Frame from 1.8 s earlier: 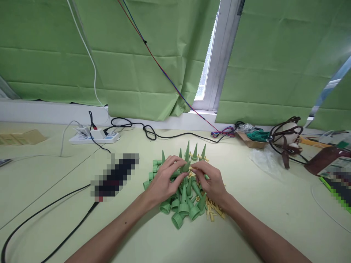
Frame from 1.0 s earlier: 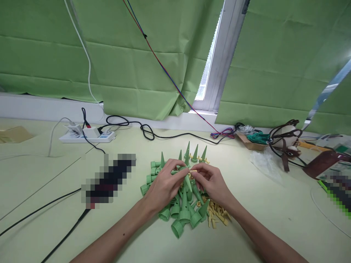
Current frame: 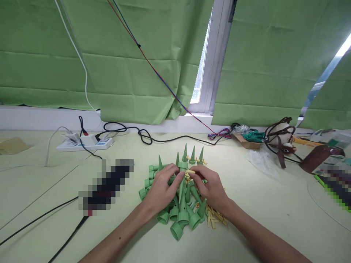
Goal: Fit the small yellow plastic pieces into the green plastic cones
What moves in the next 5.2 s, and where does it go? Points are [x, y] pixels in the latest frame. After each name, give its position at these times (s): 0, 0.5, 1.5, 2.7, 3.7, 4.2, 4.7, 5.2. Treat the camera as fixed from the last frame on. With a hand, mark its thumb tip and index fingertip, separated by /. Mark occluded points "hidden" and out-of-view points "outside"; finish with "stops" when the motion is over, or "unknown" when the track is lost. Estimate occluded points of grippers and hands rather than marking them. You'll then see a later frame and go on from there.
green plastic cone: [182, 175] [188, 171] [184, 170] [185, 175] [186, 176] [188, 171] [188, 175] [185, 170]
left hand: [183, 171]/[180, 180] [184, 175]/[188, 172] [184, 169]/[183, 177] [177, 165]/[177, 175] [186, 176]/[186, 172] [185, 178]/[188, 169] [180, 175]/[190, 169] [182, 168]/[179, 181]
right hand: [192, 172]/[189, 176] [195, 173]/[192, 181] [194, 173]/[188, 172] [194, 172]/[190, 172] [195, 172]/[192, 177] [196, 173]/[195, 180] [195, 174]/[191, 178] [195, 173]/[189, 173]

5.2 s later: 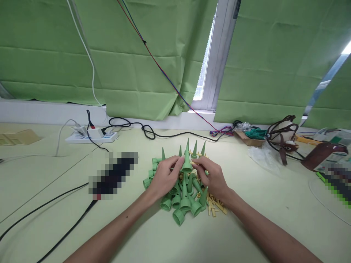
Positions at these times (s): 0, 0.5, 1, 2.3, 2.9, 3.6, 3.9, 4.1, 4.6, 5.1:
left hand: [184, 159]/[181, 172] [189, 166]/[188, 165] [186, 167]/[191, 162] [186, 159]/[178, 173] [188, 163]/[186, 169] [188, 167]/[189, 165] [188, 167]/[189, 167] [187, 165]/[186, 164] [181, 155]/[180, 170] [187, 161]/[188, 165]
right hand: [196, 164]/[191, 165] [195, 166]/[191, 166] [194, 165]/[193, 171] [196, 164]/[190, 162] [197, 164]/[192, 165] [199, 164]/[197, 171] [198, 164]/[198, 173] [197, 164]/[194, 171] [194, 165]/[189, 165] [195, 166]/[190, 166]

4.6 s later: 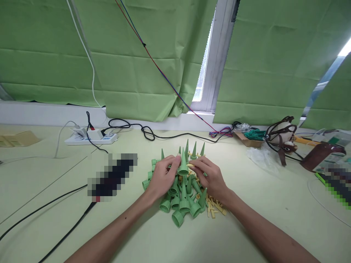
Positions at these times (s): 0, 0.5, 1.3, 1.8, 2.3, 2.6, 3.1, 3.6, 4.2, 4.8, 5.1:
left hand: [180, 157]/[179, 172] [186, 162]/[187, 166] [187, 167]/[188, 162] [187, 161]/[182, 174] [188, 164]/[183, 173] [188, 165]/[185, 172] [186, 169]/[191, 160] [182, 166]/[190, 161] [182, 158]/[181, 170] [187, 165]/[186, 170] [189, 168]/[187, 165]
right hand: [194, 167]/[188, 166] [194, 167]/[189, 167] [195, 166]/[194, 172] [196, 164]/[191, 164] [197, 164]/[191, 164] [196, 164]/[191, 165] [198, 165]/[193, 169] [195, 167]/[191, 170] [195, 165]/[189, 166] [194, 167]/[189, 167] [194, 167]/[190, 169]

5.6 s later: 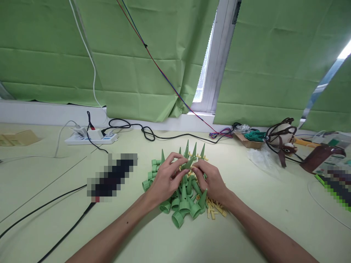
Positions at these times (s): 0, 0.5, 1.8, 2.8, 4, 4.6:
left hand: [186, 169]/[189, 166] [183, 160]/[182, 171] [188, 169]/[193, 161] [181, 163]/[181, 166] [188, 169]/[191, 165] [187, 163]/[180, 176]
right hand: [195, 168]/[193, 174] [198, 164]/[193, 166] [198, 167]/[194, 171] [194, 168]/[190, 170] [194, 167]/[193, 173] [194, 167]/[191, 168]

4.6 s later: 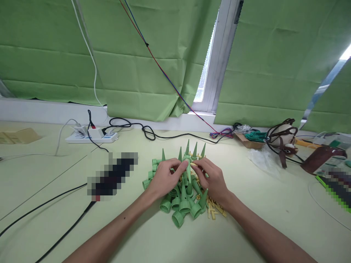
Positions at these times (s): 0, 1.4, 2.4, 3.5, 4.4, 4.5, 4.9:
left hand: [188, 163]/[181, 176] [188, 168]/[193, 163] [185, 160]/[181, 175] [191, 170]/[192, 164] [182, 165]/[185, 158] [182, 163]/[183, 158] [188, 165]/[179, 176]
right hand: [195, 166]/[191, 167] [198, 167]/[197, 174] [196, 167]/[190, 165] [196, 166]/[193, 171] [195, 166]/[191, 168] [196, 165]/[192, 166] [194, 167]/[190, 168]

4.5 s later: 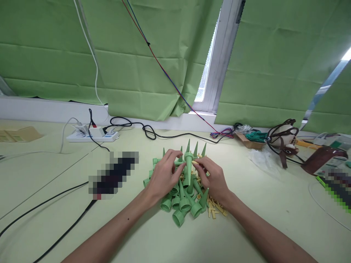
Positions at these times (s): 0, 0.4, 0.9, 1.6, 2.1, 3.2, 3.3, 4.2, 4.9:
left hand: [183, 162]/[184, 158] [189, 164]/[180, 175] [190, 168]/[190, 165] [182, 164]/[184, 164] [188, 161]/[186, 173] [186, 166]/[194, 162] [186, 166]/[193, 162] [190, 164]/[184, 174] [189, 168]/[192, 163]
right hand: [197, 164]/[192, 165] [195, 167]/[191, 168] [197, 167]/[194, 174] [197, 166]/[192, 167] [196, 167]/[190, 166] [194, 166]/[192, 170] [195, 166]/[192, 169] stops

